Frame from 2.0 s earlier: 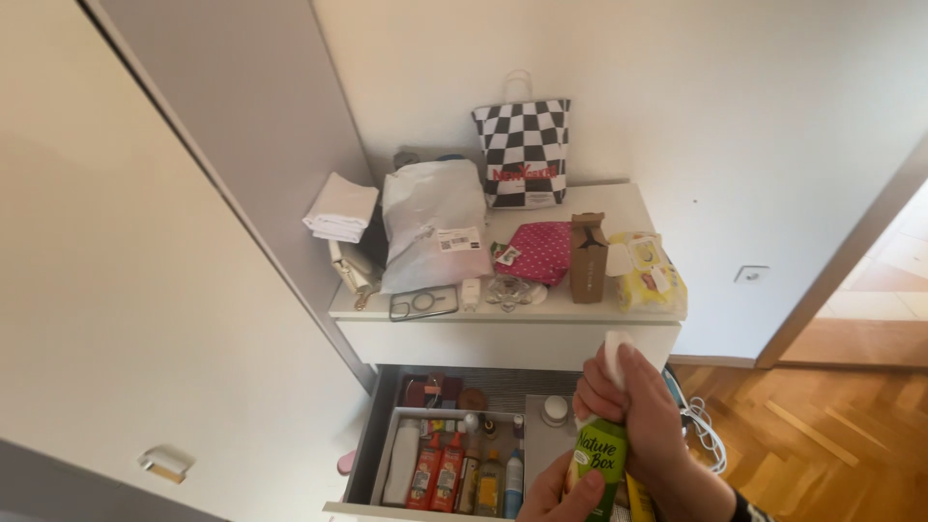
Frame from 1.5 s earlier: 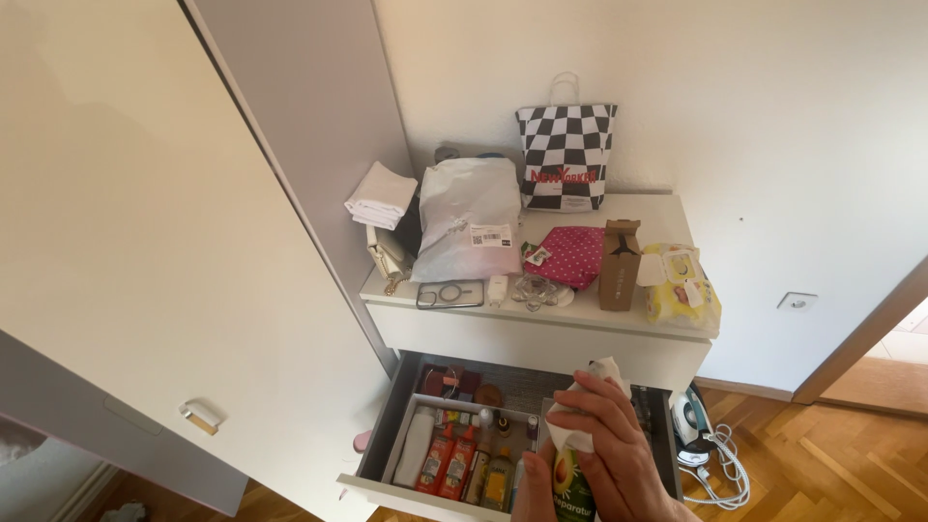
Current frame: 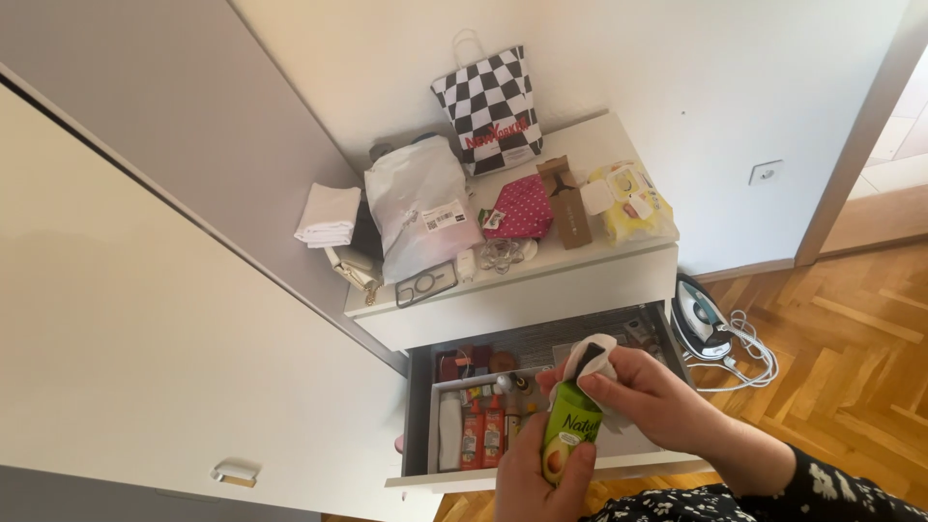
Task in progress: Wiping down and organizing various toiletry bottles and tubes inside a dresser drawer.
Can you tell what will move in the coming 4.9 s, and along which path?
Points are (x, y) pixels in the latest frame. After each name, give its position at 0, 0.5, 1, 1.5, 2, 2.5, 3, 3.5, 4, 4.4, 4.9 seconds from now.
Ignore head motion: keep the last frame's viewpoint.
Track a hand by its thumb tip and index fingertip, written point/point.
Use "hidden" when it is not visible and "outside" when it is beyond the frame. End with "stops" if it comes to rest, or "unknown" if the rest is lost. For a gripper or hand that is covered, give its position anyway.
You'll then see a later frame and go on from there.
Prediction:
green Nature Box spray bottle: (570, 432) (585, 438) (582, 429) (580, 427) (541, 385) (506, 398) (551, 424) (560, 451) (555, 444) stops
white wet wipe: (592, 360) (587, 379) (591, 369) (588, 369) (545, 382) (612, 407) hidden hidden hidden hidden hidden
yellow got2b gel tube: (644, 444) (644, 444) (644, 444) (644, 444) (644, 444) (644, 444) (644, 444) (644, 444) (644, 444) (644, 444) (641, 472)
left hand: (588, 442)/(572, 429) (587, 456)/(584, 433) (595, 450)/(580, 426) (595, 445)/(579, 432) (490, 399)/(551, 382) (534, 409)/(532, 409) (561, 478)/(538, 451) (548, 472)/(523, 456) (547, 474)/(528, 457) stops
right hand: (587, 377)/(560, 380) (595, 385)/(557, 396) (611, 386)/(568, 376) (607, 387)/(565, 377) (554, 468)/(516, 430) (607, 411)/(598, 409) (575, 474)/(583, 479) (575, 506)/(592, 503) (576, 520)/(592, 506) outside (669, 486)/(663, 478)

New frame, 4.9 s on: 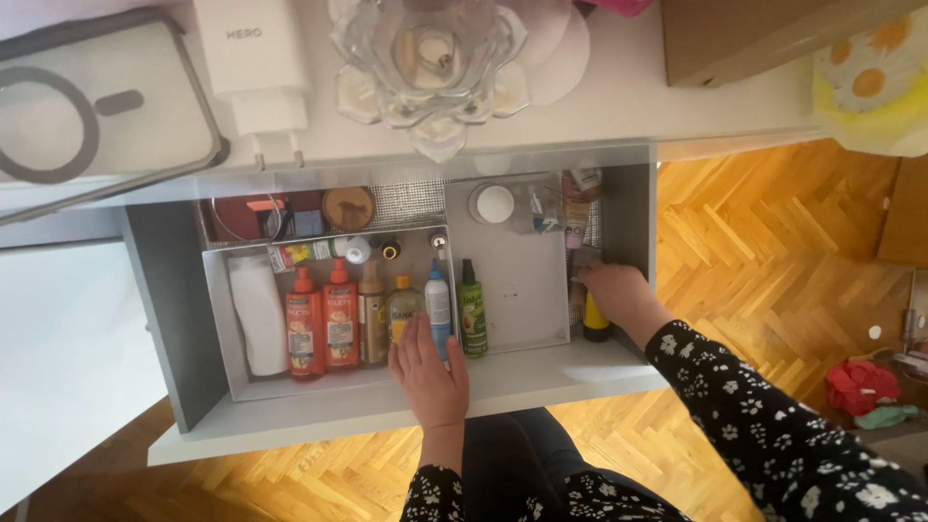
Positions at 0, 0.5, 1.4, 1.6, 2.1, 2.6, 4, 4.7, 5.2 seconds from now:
yellow got2b gel tube: (594, 312) (605, 346) hidden hidden hidden hidden hidden hidden hidden
left hand: (450, 338)/(422, 314) (496, 350)/(470, 321) outside unknown
right hand: (597, 288)/(588, 275) (618, 313)/(612, 308) outside unknown

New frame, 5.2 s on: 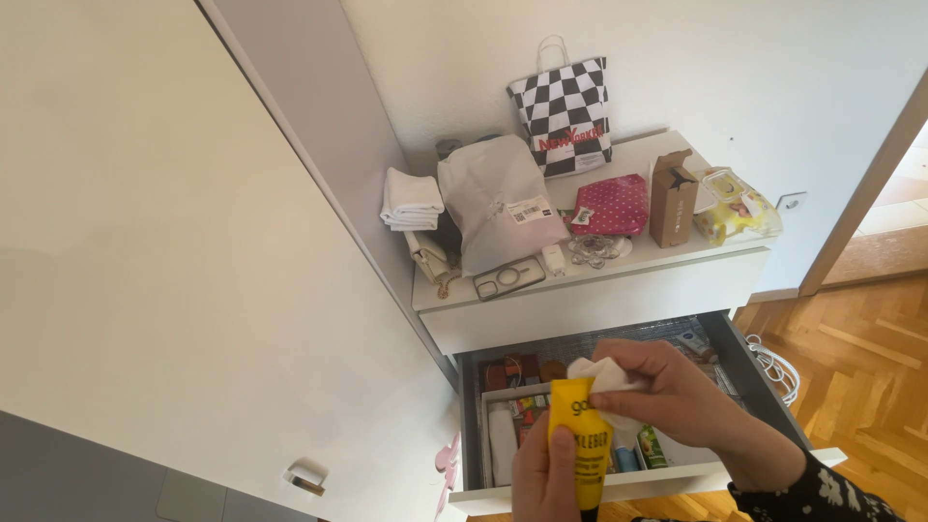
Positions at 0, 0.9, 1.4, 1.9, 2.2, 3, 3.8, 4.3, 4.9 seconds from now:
white wet wipe: (609, 389) (652, 424) (581, 394) (587, 474) (571, 431) (606, 476) (628, 521) (620, 516) (637, 451)
yellow got2b gel tube: (581, 447) (618, 457) (591, 435) (578, 436) (567, 436) (552, 439) (547, 458) (552, 464) (593, 485)
left hand: (558, 422)/(585, 411) (603, 435)/(618, 439) (547, 425)/(578, 403) (538, 428)/(574, 407) (534, 439)/(541, 409) (528, 446)/(524, 408) (521, 454)/(546, 429) (527, 456)/(555, 442) (572, 467)/(587, 446)
right hand: (594, 395)/(595, 395) (606, 397)/(629, 409) (584, 441)/(579, 396) (600, 474)/(588, 463) (584, 469)/(581, 461) (589, 491)/(591, 458) (596, 477)/(571, 463) (601, 520)/(601, 490) (604, 446)/(584, 426)

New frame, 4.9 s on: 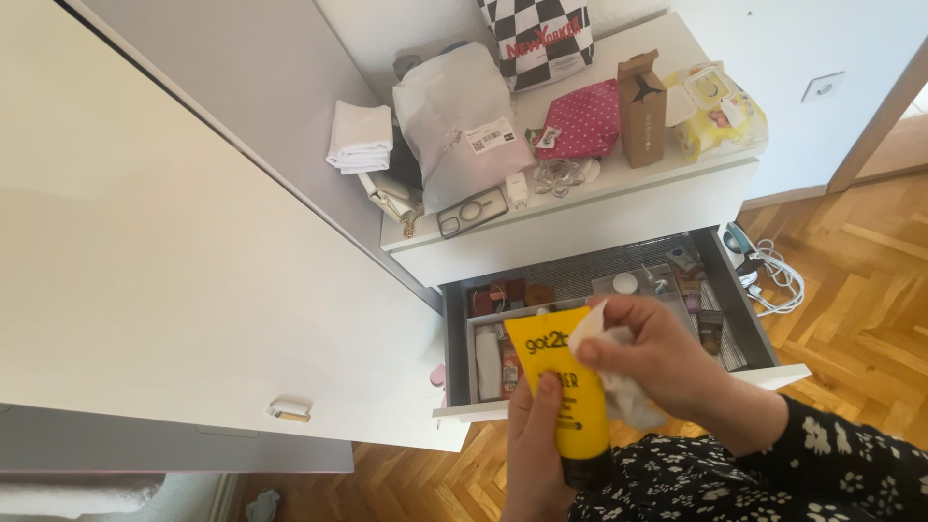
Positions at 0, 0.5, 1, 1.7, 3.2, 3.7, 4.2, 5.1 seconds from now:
white wet wipe: (615, 365) (629, 388) (635, 390) (560, 386) (553, 377) (619, 404) (624, 411) (565, 466)
yellow got2b gel tube: (566, 394) (575, 404) (579, 407) (534, 382) (573, 431) (593, 455) (590, 458) (530, 408)
left hand: (544, 377)/(564, 357) (546, 380)/(581, 375) (554, 378)/(593, 375) (515, 356)/(549, 332) (531, 380)/(572, 370) (603, 457)/(620, 419) (600, 450)/(613, 414) (472, 366)/(531, 337)
right hand: (578, 360)/(561, 337) (597, 363)/(589, 357) (598, 369)/(584, 351) (578, 451)/(563, 437) (563, 390)/(545, 369) (587, 396)/(590, 398) (566, 381)/(596, 384) (561, 456)/(543, 441)

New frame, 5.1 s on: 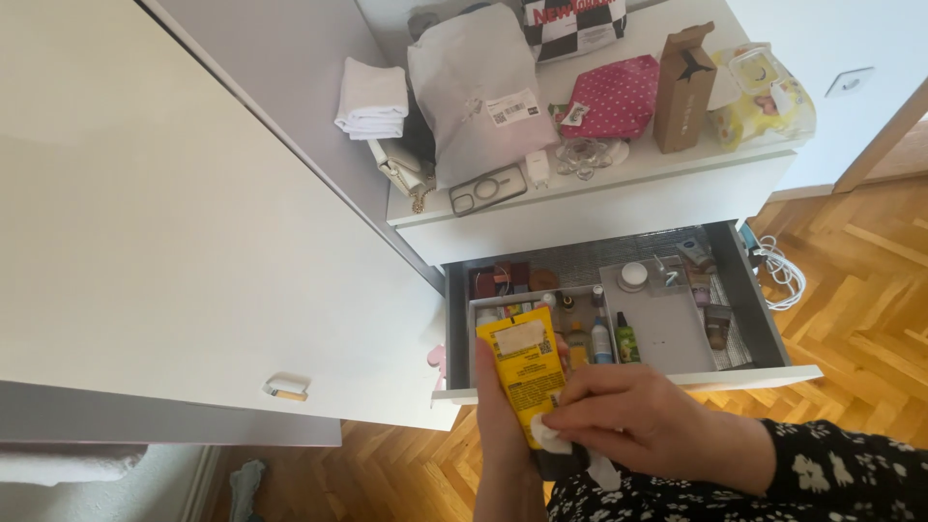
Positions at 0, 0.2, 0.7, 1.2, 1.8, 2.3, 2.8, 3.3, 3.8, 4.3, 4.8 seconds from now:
white wet wipe: (568, 444) (555, 377) (592, 361) (591, 353) (598, 353) (606, 360) (611, 368) (612, 373) (571, 418) (603, 446) (585, 401)
yellow got2b gel tube: (532, 386) (538, 384) (560, 385) (570, 389) (577, 400) (582, 399) (580, 400) (579, 390) (530, 363) (512, 382) (554, 400)
left hand: (475, 341)/(537, 314) (483, 342)/(541, 317) (529, 349)/(547, 343) (555, 354)/(562, 353) (560, 368)/(568, 366) (561, 369)/(572, 368) (567, 371)/(571, 371) (561, 359)/(566, 362) (505, 344)/(525, 350) (452, 341)/(479, 332) (495, 336)/(522, 327)
right hand: (564, 434)/(547, 419) (576, 377)/(564, 357) (590, 344)/(579, 326) (586, 356)/(577, 362) (593, 345)/(583, 349) (597, 360)/(583, 359) (610, 367)/(590, 364) (611, 353)/(582, 357) (573, 407)/(570, 393) (597, 452)/(589, 449) (571, 398)/(559, 380)

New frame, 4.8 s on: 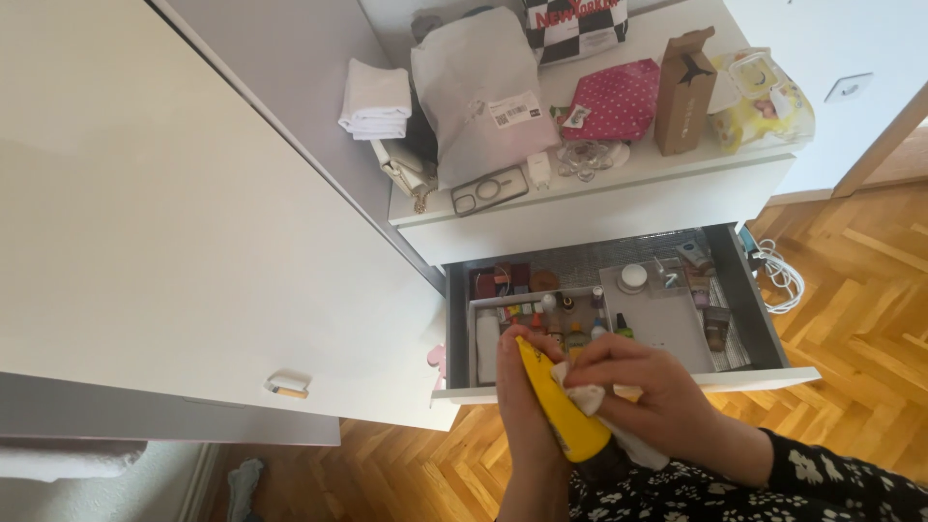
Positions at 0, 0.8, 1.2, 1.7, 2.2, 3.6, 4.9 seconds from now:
white wet wipe: (597, 409) (620, 420) (618, 420) (606, 443) (639, 336) (613, 350) (683, 358)
yellow got2b gel tube: (566, 409) (578, 412) (581, 413) (546, 399) (551, 360) (616, 410) (579, 341)
left hand: (504, 343)/(531, 333) (527, 343)/(548, 339) (530, 343)/(549, 340) (503, 357)/(506, 310) (508, 352)/(557, 332) (582, 376)/(610, 356) (547, 338)/(568, 323)
right hand: (583, 406)/(570, 388) (605, 426)/(558, 374) (600, 431)/(560, 378) (590, 444)/(556, 394) (646, 329)/(613, 305) (624, 366)/(589, 339) (666, 350)/(654, 340)

